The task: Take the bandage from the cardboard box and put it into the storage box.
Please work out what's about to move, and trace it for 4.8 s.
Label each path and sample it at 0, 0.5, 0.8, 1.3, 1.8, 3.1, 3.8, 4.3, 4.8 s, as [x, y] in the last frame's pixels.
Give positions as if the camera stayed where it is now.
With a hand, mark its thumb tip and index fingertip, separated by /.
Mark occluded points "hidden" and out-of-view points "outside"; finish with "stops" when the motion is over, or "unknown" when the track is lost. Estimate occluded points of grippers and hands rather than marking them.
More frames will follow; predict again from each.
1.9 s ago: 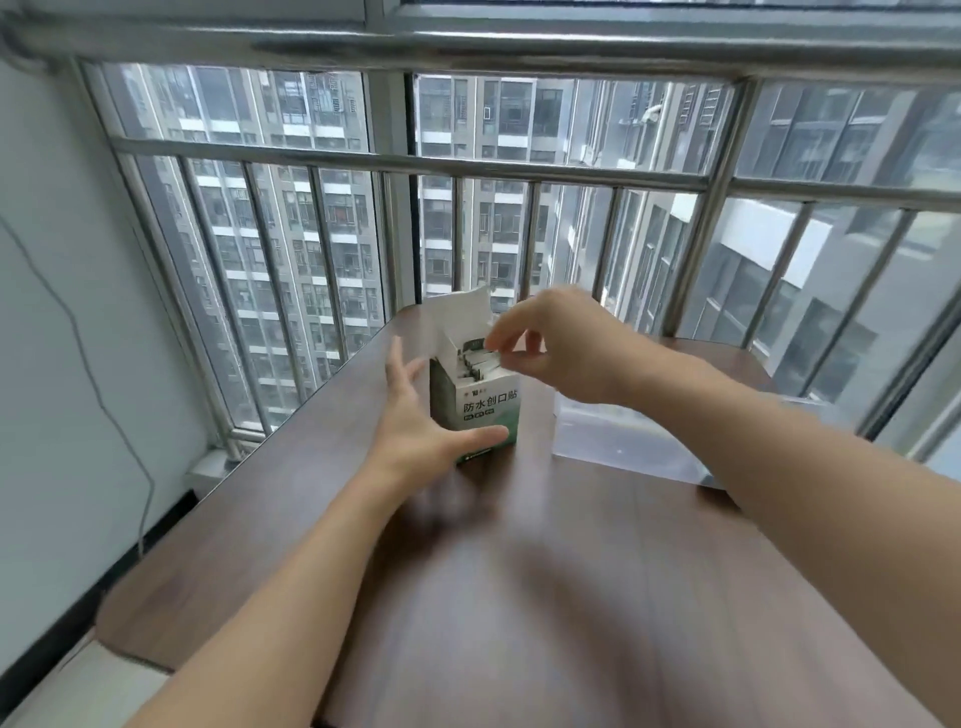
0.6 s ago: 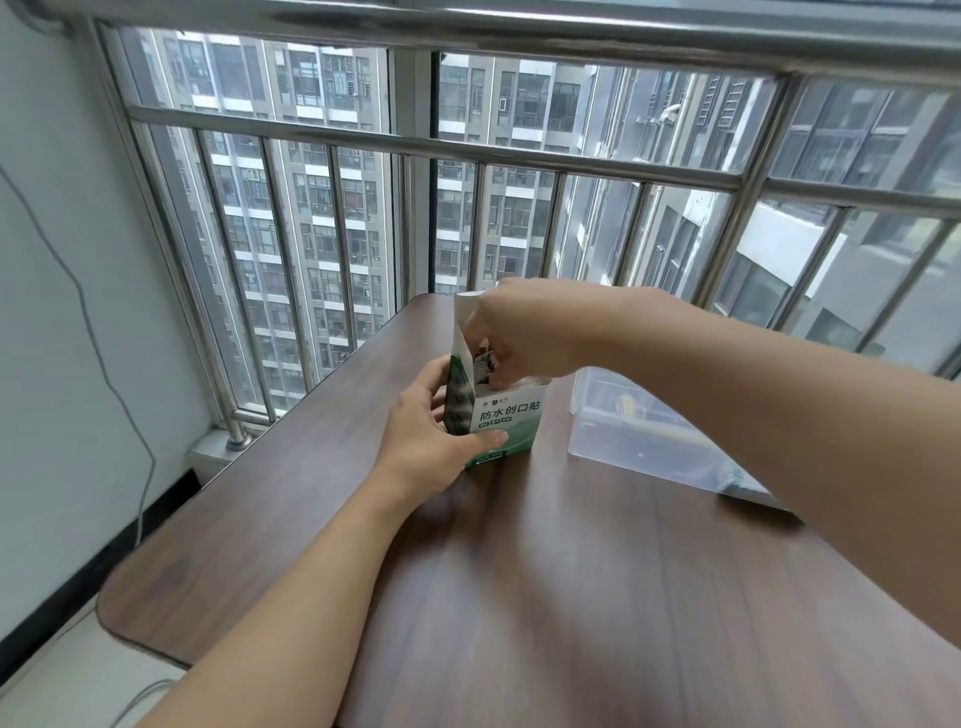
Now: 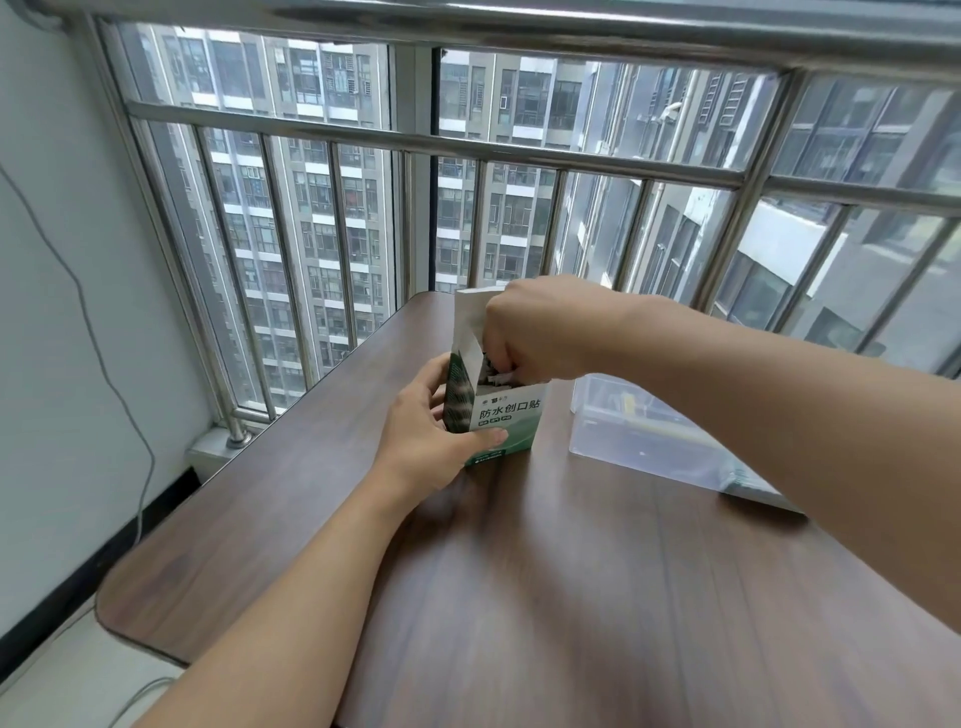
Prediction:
green and white cardboard bandage box: [497, 405] [497, 401] [500, 403] [504, 401] [506, 399] [515, 389] stops
stack of wrapped bandages: hidden hidden [491, 367] [510, 362] [523, 349] [601, 311] [623, 416] [665, 478] [686, 498]
left hand: [508, 440]/[484, 363] [516, 434]/[465, 315] [512, 421]/[474, 340] [507, 417]/[498, 342] [508, 408]/[498, 364] [512, 401]/[504, 355] [713, 444]/[652, 379] [736, 461]/[745, 458] [728, 487]/[761, 491]
right hand: [534, 356]/[543, 363] [518, 359]/[528, 365] [527, 362]/[540, 358] [513, 354]/[537, 353] [521, 343]/[538, 347] [639, 312]/[620, 307] [647, 482]/[617, 478] [645, 576]/[646, 338] [655, 583]/[671, 377]

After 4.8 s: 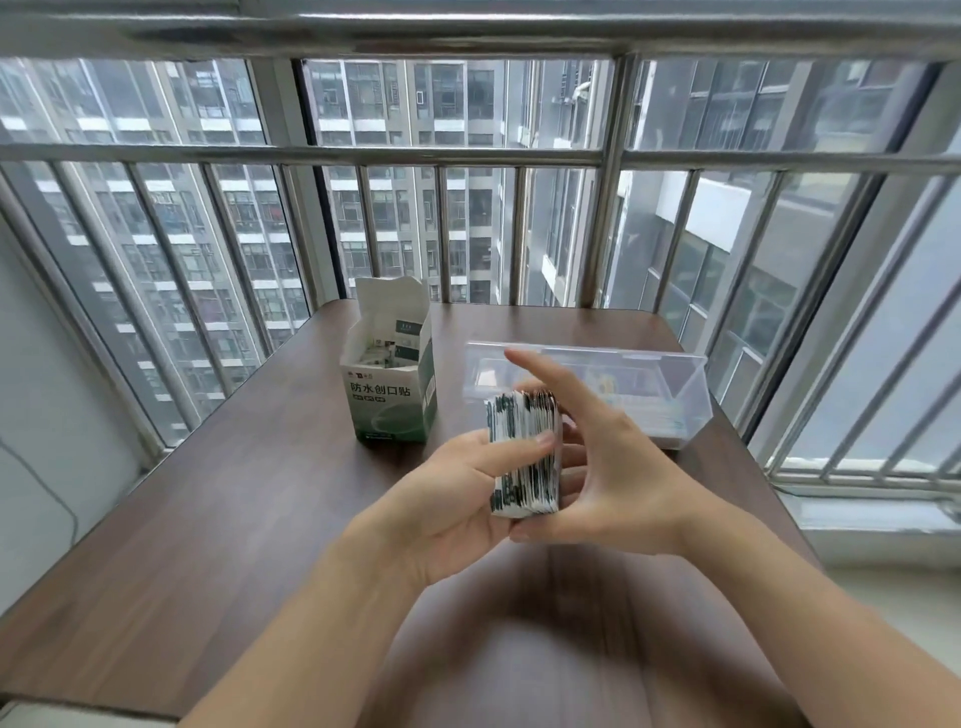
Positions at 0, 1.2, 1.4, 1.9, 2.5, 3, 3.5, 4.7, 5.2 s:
left hand: [560, 438]/[595, 436] [523, 438]/[531, 421] [516, 436]/[536, 425] [502, 439]/[526, 424] [510, 426]/[535, 415] [526, 431]/[534, 419] [521, 443]/[516, 422] [515, 449]/[510, 429] [522, 406]/[554, 421]
right hand: [513, 533]/[502, 350] [532, 439]/[510, 424] [544, 438]/[531, 423] [530, 443]/[510, 432] [558, 427]/[557, 409] [530, 445]/[538, 419] [541, 451]/[536, 432] [540, 451]/[524, 433] [531, 447]/[515, 431]

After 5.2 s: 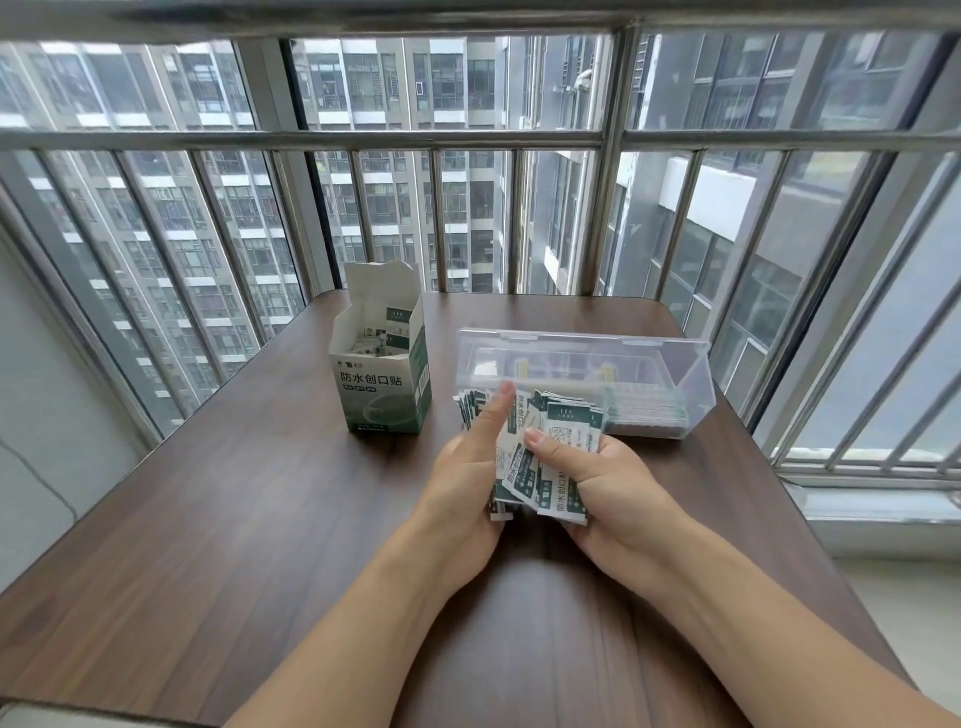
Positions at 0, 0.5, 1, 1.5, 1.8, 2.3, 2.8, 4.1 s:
stack of wrapped bandages: [535, 447] [535, 444] [531, 442] [535, 436] [530, 436] [534, 441] [518, 449] [549, 428]
left hand: [516, 394]/[550, 410] [490, 394]/[545, 407] [537, 435]/[545, 425] [549, 435]/[550, 414] [533, 431]/[528, 410] [538, 435]/[533, 413] [536, 409]/[551, 414] [528, 441]/[552, 426]
right hand: [526, 437]/[510, 420] [534, 427]/[532, 409] [535, 420]/[548, 412] [550, 417]/[542, 411] [551, 422]/[549, 410] [560, 418]/[548, 414] [533, 413]/[518, 412] [561, 417]/[550, 399]

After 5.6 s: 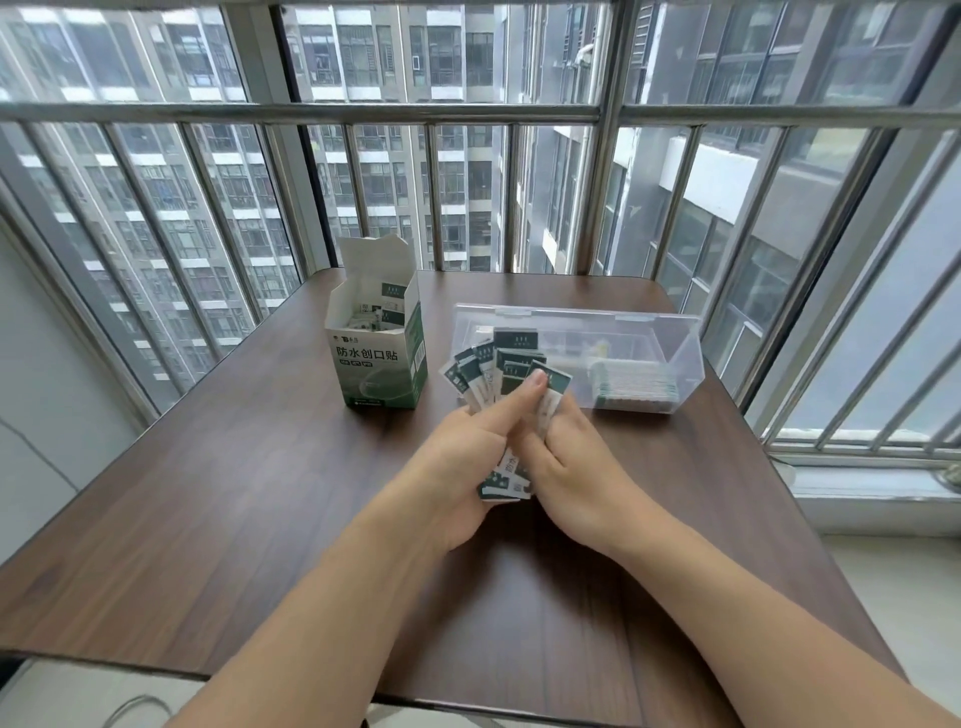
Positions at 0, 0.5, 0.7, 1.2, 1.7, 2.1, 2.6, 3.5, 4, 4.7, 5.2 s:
stack of wrapped bandages: [509, 396] [503, 423] [506, 419] [508, 433] [518, 431] [536, 443] [556, 446] [537, 420] [535, 409] [645, 249] [625, 256]
left hand: [550, 380]/[566, 391] [541, 398]/[555, 413] [549, 401]/[568, 413] [550, 442]/[571, 428] [553, 418]/[585, 403] [542, 405]/[580, 406] [581, 420]/[600, 430] [588, 400]/[598, 399] [608, 425]/[613, 401] [529, 325]/[508, 266] [547, 390]/[528, 354]
right hand: [498, 402]/[477, 389] [506, 552]/[506, 317] [503, 521]/[490, 320] [503, 505]/[461, 359] [509, 496]/[482, 325] [508, 526]/[493, 328] [526, 510]/[491, 389] [542, 504]/[519, 300] [536, 474]/[481, 337] [616, 255]/[620, 248] [578, 247]/[589, 266]

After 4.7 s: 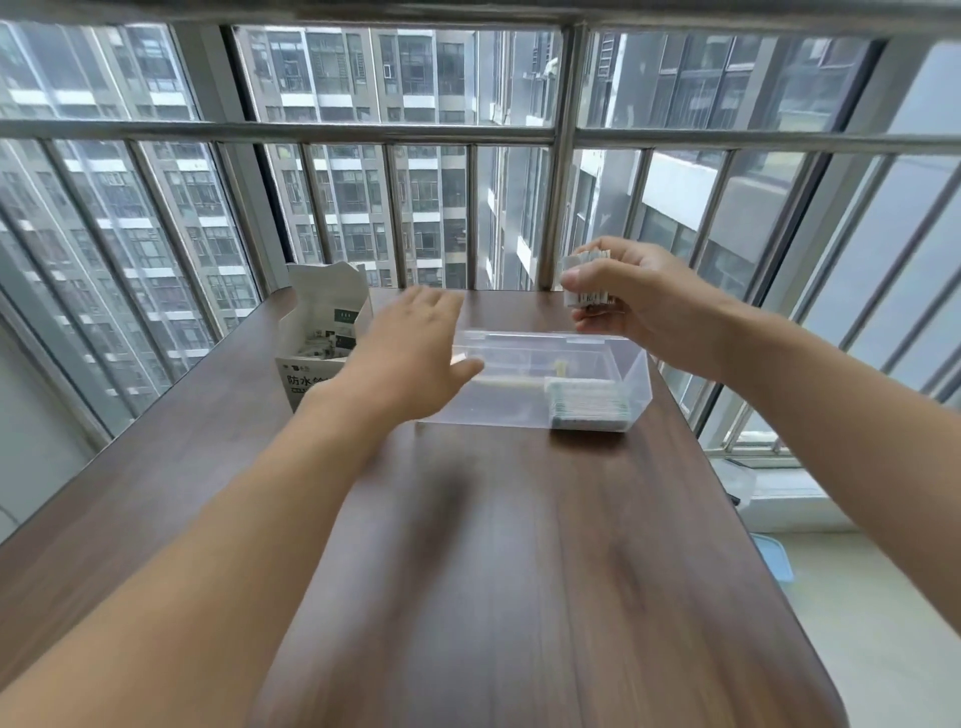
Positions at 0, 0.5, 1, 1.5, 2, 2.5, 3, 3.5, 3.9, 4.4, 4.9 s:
stack of wrapped bandages: [587, 279] [571, 284] [601, 347] [613, 339] [613, 356] [613, 362] [605, 367] [541, 402] [489, 438] [475, 456] [472, 453]
clear plastic storage box with yellow handle: [533, 380] [530, 396] [526, 410] [527, 413] [528, 416] [527, 418] [526, 418] [527, 420] [513, 412] stops
left hand: [482, 351]/[461, 291] [499, 417]/[480, 381] [504, 467]/[492, 434] [497, 472]/[483, 443] [493, 472]/[479, 446] [493, 475]/[478, 449] [492, 475]/[477, 450] [495, 472]/[476, 437] [484, 440]/[439, 383] [488, 452]/[452, 387] [486, 451]/[440, 381]
right hand: [558, 286]/[565, 276] [524, 276]/[539, 292] [550, 338]/[569, 358] [564, 329]/[577, 347] [566, 351]/[576, 368] [571, 363]/[582, 373] [572, 381]/[593, 383] [475, 395]/[508, 410] [427, 438]/[458, 453] [451, 436]/[469, 445] [460, 440]/[469, 436]

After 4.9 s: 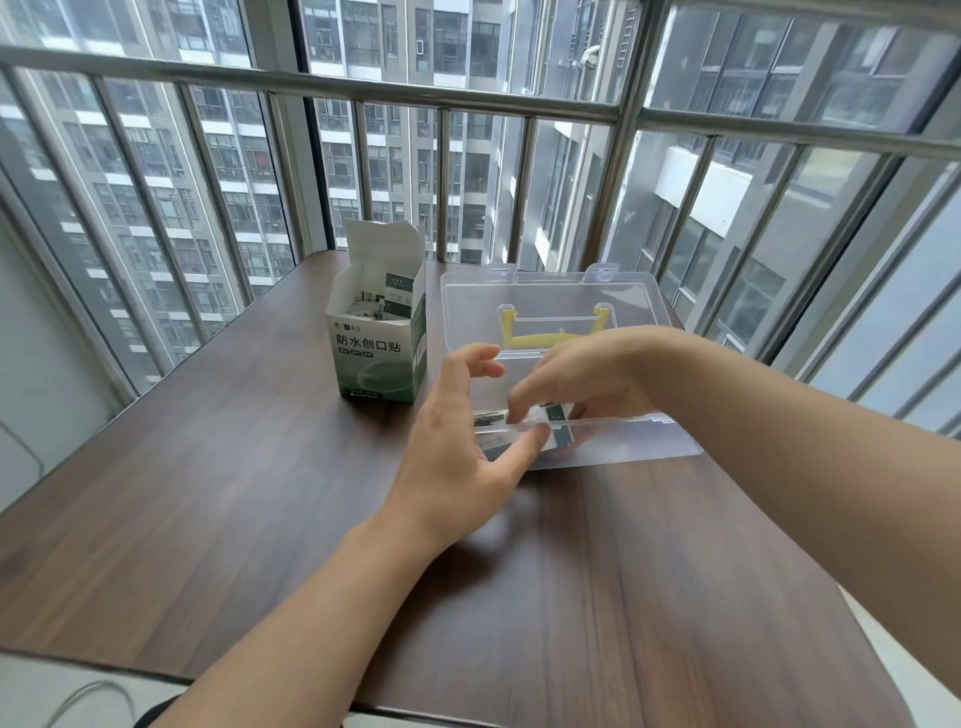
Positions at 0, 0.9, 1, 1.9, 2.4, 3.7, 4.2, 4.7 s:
stack of wrapped bandages: [521, 431] [519, 425] [518, 422] [517, 424] [516, 417] [514, 402] [516, 411] [515, 412]
left hand: [545, 428]/[502, 353] [550, 437]/[507, 358] [552, 435]/[509, 357] [544, 438]/[509, 364] stops
right hand: [512, 416]/[516, 413] [504, 412]/[538, 400] [495, 414]/[532, 397] [514, 420]/[551, 405] [543, 418]/[556, 422] [516, 399]/[529, 404] [512, 380]/[553, 400] [512, 380]/[545, 386]

